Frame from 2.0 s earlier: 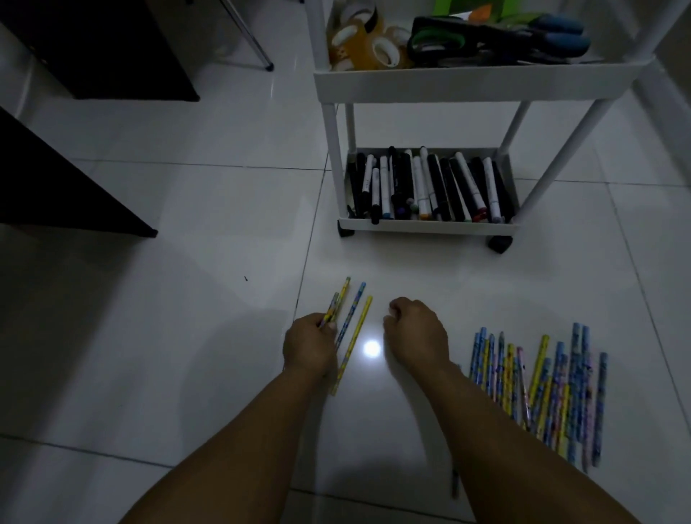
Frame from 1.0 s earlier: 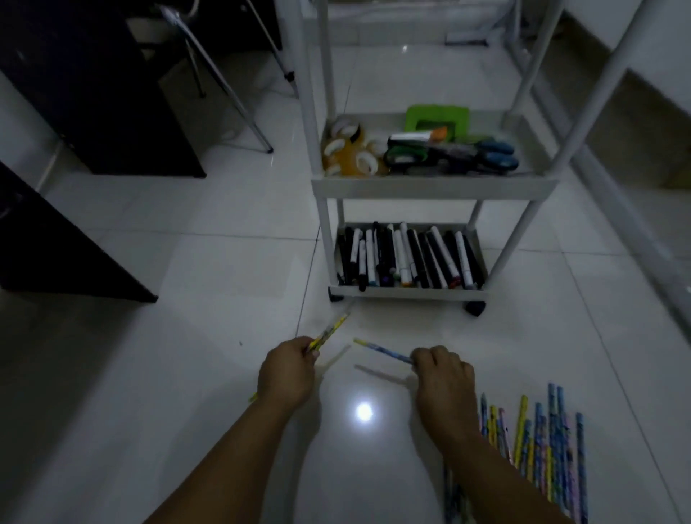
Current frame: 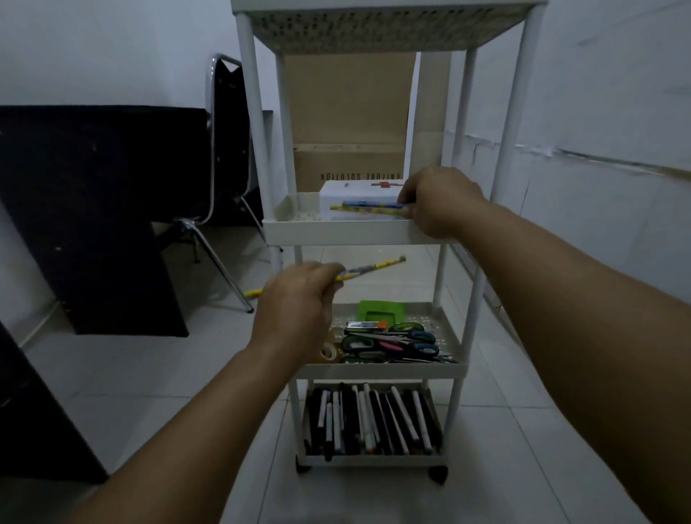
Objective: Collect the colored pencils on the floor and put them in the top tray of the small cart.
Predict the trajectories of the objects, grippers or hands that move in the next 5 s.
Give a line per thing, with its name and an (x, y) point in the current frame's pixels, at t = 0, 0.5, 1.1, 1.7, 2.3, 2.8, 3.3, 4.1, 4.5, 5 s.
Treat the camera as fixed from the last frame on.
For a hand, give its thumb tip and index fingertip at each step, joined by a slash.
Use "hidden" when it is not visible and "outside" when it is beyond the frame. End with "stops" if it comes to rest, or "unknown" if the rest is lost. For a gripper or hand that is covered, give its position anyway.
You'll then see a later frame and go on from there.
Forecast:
bunch of yellow patterned pencils: (326, 278) (375, 201) hidden hidden hidden hidden hidden hidden hidden hidden
bunch of blue pencils: outside outside outside outside outside outside outside outside (376, 469) (330, 348)
bunch of blue patterned pencils: outside outside outside outside outside outside outside outside (486, 459) (374, 191)
left hand: (336, 282)/(343, 270) (385, 206)/(389, 205) (398, 191)/(393, 181) outside outside outside outside outside (382, 465)/(391, 462) (342, 360)/(365, 339)
right hand: (404, 209)/(398, 200) (463, 201)/(452, 180) (507, 273)/(497, 247) outside outside outside outside outside (499, 472)/(489, 456) (397, 190)/(385, 189)

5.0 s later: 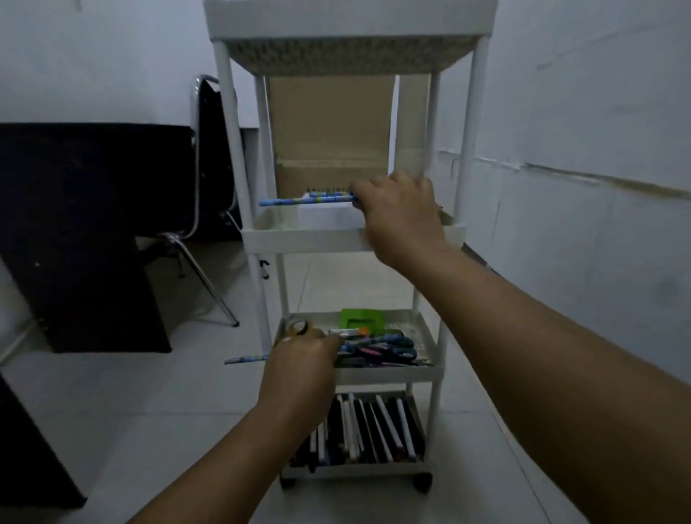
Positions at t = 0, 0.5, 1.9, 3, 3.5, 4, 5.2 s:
bunch of blue pencils: (308, 351) (312, 254) hidden hidden hidden hidden hidden
bunch of yellow and dark patterned pencils: outside outside outside outside outside (361, 508) (325, 205)
bunch of yellow and purple pencils: hidden hidden outside outside outside (451, 488) (375, 223)
left hand: (319, 362)/(342, 342) (314, 268)/(333, 245) outside outside outside (346, 515)/(365, 506) (305, 213)/(323, 201)
right hand: (367, 198)/(356, 197) (392, 196)/(377, 177) outside outside outside (460, 503)/(445, 502) (443, 138)/(430, 156)

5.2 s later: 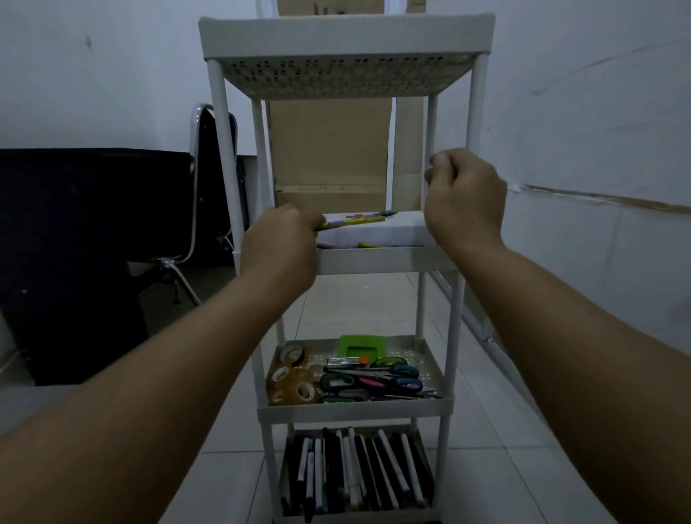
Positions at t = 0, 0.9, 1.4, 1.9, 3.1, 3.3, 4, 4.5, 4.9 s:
small bunch of yellow pencils: hidden hidden outside outside outside outside (330, 226) (315, 247) hidden
bunch of blue, pink and yellow pencils: hidden outside outside outside outside outside (436, 227) (362, 193) (340, 231)
left hand: (301, 235)/(321, 223) outside/(390, 514) outside outside outside outside (313, 236)/(321, 227) (304, 237)/(303, 236) (280, 282)/(280, 256)
right hand: (444, 155)/(431, 175) outside outside outside outside outside (440, 223)/(428, 225) (363, 186)/(351, 190) (343, 234)/(338, 223)

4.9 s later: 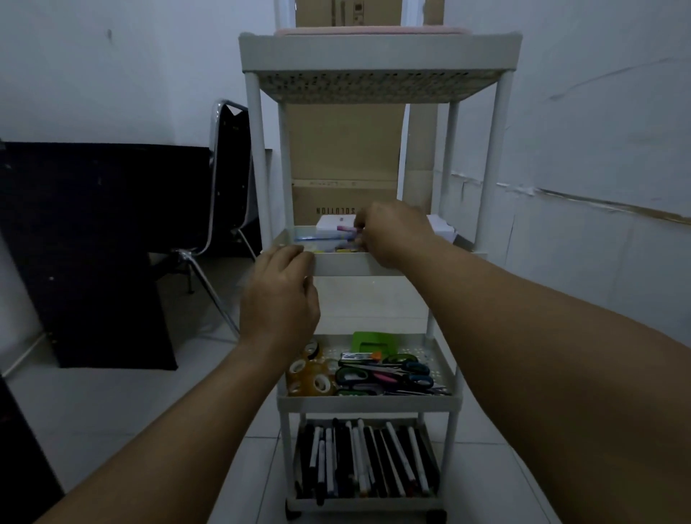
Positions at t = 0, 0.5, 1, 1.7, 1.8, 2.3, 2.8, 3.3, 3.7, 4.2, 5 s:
bunch of pink, blue and yellow pencils: outside outside outside outside outside outside outside outside (386, 489) (342, 301) (358, 231)
bunch of blue pencils with one yellow: outside outside outside outside outside outside outside outside (441, 429) (385, 226) (384, 242)
left hand: (306, 282)/(306, 258) (318, 324)/(318, 303) outside outside outside outside outside outside (322, 496)/(345, 466) (320, 318)/(332, 290) (349, 237)/(367, 225)
right hand: (364, 237)/(359, 226) (397, 276)/(399, 258) outside outside outside outside outside outside (451, 439)/(441, 432) (394, 227)/(387, 222) (418, 192)/(408, 194)

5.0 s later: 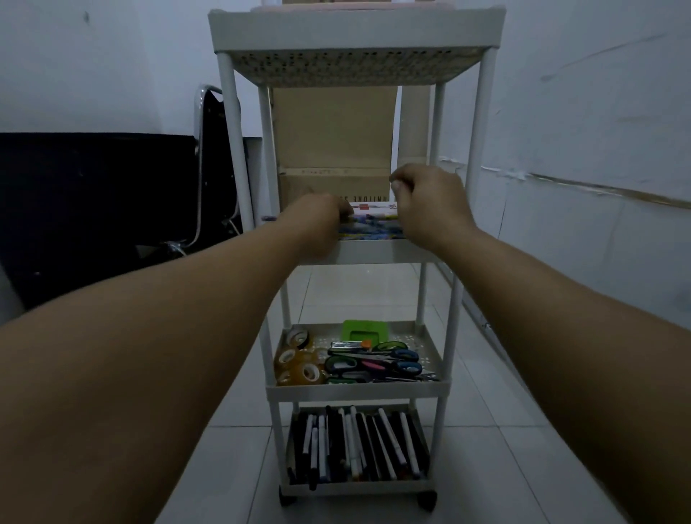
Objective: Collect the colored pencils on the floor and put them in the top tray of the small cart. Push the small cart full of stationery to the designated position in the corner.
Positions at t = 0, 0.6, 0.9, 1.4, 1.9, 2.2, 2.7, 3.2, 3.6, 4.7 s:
left hand: (333, 224)/(351, 212) (326, 218)/(329, 202) (335, 192)/(330, 177) outside outside outside outside (251, 36)/(240, 48) (243, 43)/(244, 76) (274, 82)/(277, 96)
right hand: (400, 176)/(391, 179) (384, 219)/(385, 212) (374, 201)/(390, 206) outside outside outside outside (465, 33)/(464, 41) (468, 64)/(464, 70) (414, 87)/(409, 95)

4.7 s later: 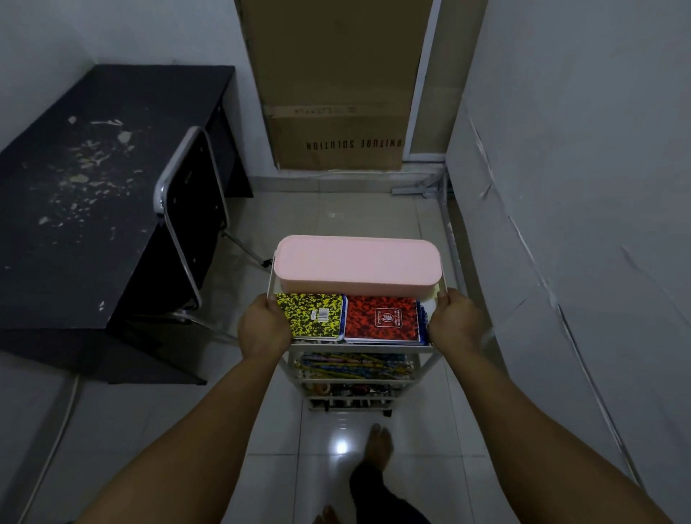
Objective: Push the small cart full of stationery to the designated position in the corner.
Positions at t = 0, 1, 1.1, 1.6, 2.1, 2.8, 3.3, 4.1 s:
left hand: (268, 294)/(274, 310) (290, 169)/(291, 181) (291, 161)/(292, 172) (299, 122)/(301, 132) (301, 92)/(303, 103) (308, 62)/(309, 73) (312, 52)/(313, 62) (312, 50)/(312, 57)
right hand: (449, 293)/(440, 307) (416, 170)/(410, 180) (414, 162)/(408, 172) (406, 125)/(401, 135) (397, 96)/(391, 106) (393, 66)/(389, 75) (392, 51)/(390, 58) (388, 50)/(387, 56)

